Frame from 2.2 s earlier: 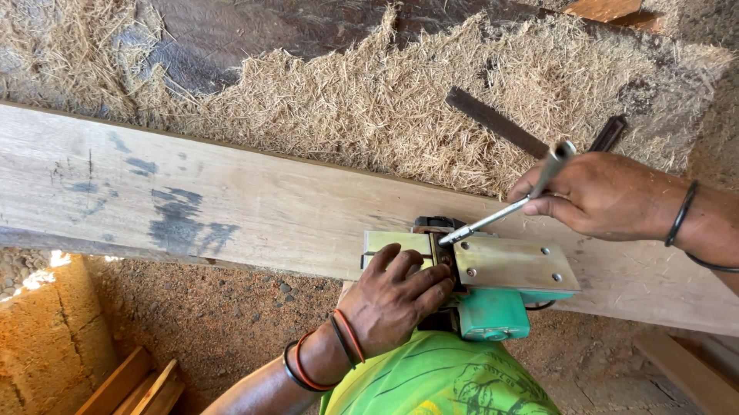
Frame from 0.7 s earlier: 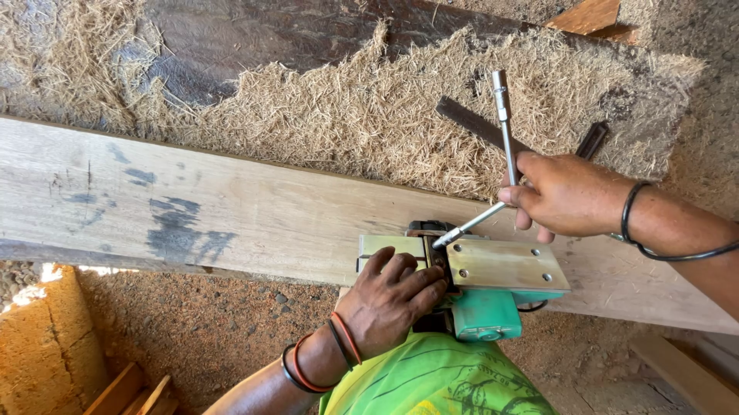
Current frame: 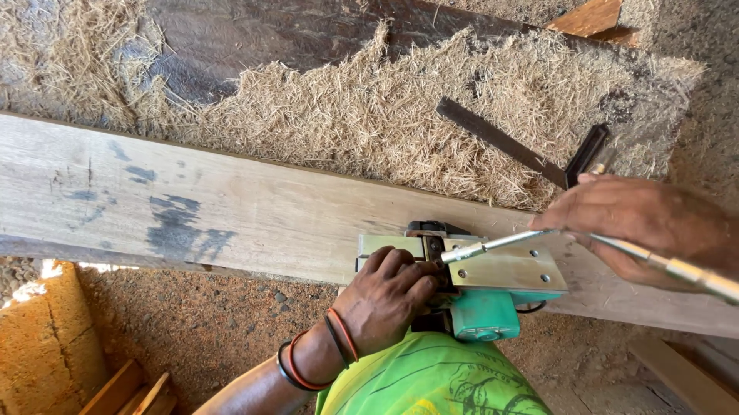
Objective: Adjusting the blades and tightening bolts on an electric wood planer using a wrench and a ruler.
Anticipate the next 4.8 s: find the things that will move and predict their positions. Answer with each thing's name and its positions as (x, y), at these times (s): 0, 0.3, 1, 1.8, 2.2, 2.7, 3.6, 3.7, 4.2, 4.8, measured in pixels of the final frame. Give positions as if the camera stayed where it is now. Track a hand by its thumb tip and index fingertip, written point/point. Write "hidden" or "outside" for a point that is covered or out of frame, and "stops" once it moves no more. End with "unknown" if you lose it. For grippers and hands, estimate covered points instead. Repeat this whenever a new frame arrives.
Y-shaped steel socket wrench: (560, 229) (547, 240) (533, 235) (529, 226) (528, 225) (530, 230) (535, 230) (535, 232) (529, 222) (646, 278)
green electric wood planer: (463, 278) (463, 277) (461, 278) (458, 277) (457, 278) (454, 278) (456, 280) (456, 280) (454, 288) (463, 299)
left hand: (423, 306)/(429, 285) (422, 303)/(429, 284) (421, 301)/(429, 282) (424, 304)/(429, 282) (421, 304)/(427, 281) (417, 305)/(424, 283) (416, 306)/(423, 283) (415, 306)/(424, 282) (407, 309)/(428, 285) (425, 319)/(447, 292)
right hand: (568, 241)/(535, 226) (563, 264)/(522, 237) (538, 250)/(526, 238) (510, 212)/(532, 209) (508, 207)/(525, 213) (513, 217)/(535, 193) (514, 218)/(524, 208) (516, 221)/(528, 211) (513, 204)/(540, 193) (645, 257)/(634, 261)

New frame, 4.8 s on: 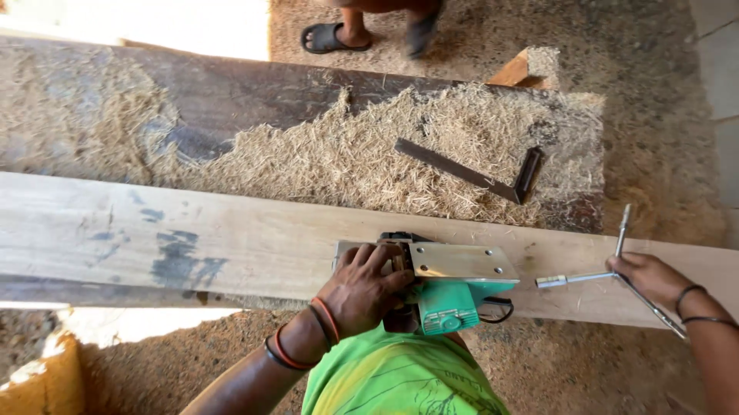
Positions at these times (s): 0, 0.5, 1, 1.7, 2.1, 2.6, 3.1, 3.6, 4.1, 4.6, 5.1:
Y-shaped steel socket wrench: (615, 272) (492, 268) stops
steel try square ruler with dark handle: (464, 173) (464, 173) (457, 163) (531, 117) (493, 178) (433, 231) (404, 228) (397, 230) stops
green electric wood planer: (430, 280) (439, 282) (437, 277) (432, 268) (435, 267) (425, 267) (414, 257) stops
left hand: (399, 304)/(415, 275) (404, 300)/(397, 276) (402, 300)/(402, 271) (397, 300)/(402, 269) (404, 298)/(403, 271) (398, 292)/(402, 264) (397, 284)/(398, 258) stops
right hand: (612, 256)/(606, 264) (552, 212)/(560, 219) (492, 186)/(496, 173) (539, 178)/(537, 159) (524, 210)/(524, 193) (469, 240)/(456, 221) (443, 232)/(438, 220) (436, 230)/(430, 220) stops

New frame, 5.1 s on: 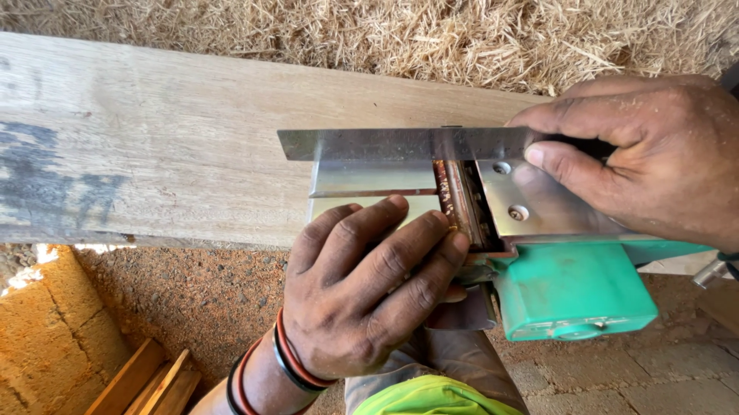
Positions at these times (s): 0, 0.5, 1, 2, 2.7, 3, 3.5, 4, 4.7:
left hand: (452, 287)/(465, 237) (457, 286)/(464, 239) (460, 286)/(469, 236) (468, 285)/(466, 239) (472, 287)/(465, 236) (470, 283)/(466, 235) (464, 289)/(464, 241) stops
right hand: (536, 155)/(522, 128) (533, 153)/(523, 126) (539, 147)/(524, 124) (536, 148)/(524, 126) (539, 142)/(529, 119) (541, 137)/(528, 118) (535, 148)/(525, 123) stops

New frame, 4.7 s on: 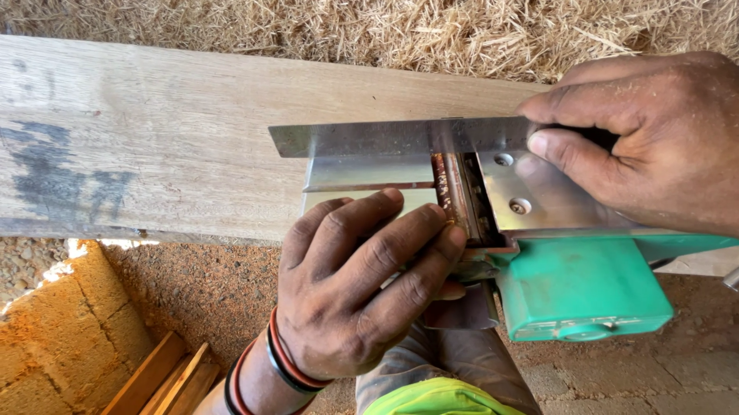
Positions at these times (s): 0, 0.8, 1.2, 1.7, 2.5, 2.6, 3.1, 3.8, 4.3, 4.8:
left hand: (457, 281)/(463, 229) (454, 282)/(461, 231) (449, 284)/(458, 230) (452, 286)/(452, 239) (447, 285)/(454, 234) (447, 285)/(454, 234) (438, 284)/(454, 233) (438, 286)/(457, 233) (443, 288)/(455, 236) (430, 291)/(457, 227)

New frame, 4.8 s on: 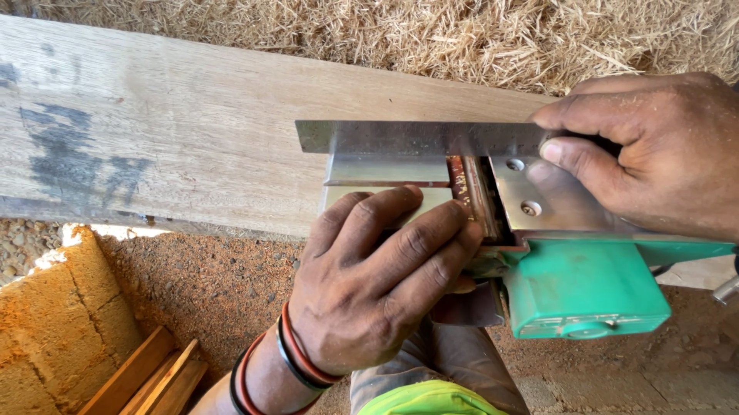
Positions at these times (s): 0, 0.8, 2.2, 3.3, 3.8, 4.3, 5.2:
steel try square ruler with dark handle: (462, 138) (461, 139) (459, 136) (462, 138) (460, 135) (464, 133) (475, 181)
left hand: (446, 286)/(477, 224) (459, 288)/(472, 232) (455, 290)/(464, 240) (459, 285)/(468, 235) (455, 284)/(464, 236) (453, 288)/(465, 240) (454, 278)/(475, 233)
right hand: (548, 151)/(541, 126) (547, 153)/(542, 127) (545, 152)/(544, 121) (547, 152)/(540, 123) (547, 149)/(542, 123) (550, 147)/(544, 117) (575, 197)/(562, 170)

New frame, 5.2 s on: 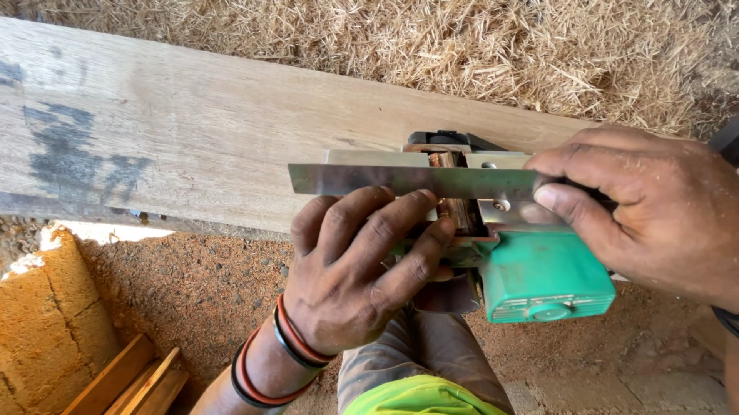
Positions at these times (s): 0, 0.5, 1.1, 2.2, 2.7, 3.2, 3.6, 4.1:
right hand: (542, 198)/(531, 174) (536, 193)/(525, 167) (536, 193)/(523, 168) (534, 195)/(522, 167) (536, 195)/(520, 166) (537, 193)/(520, 168) (538, 192)/(518, 173) (533, 189)/(509, 173)

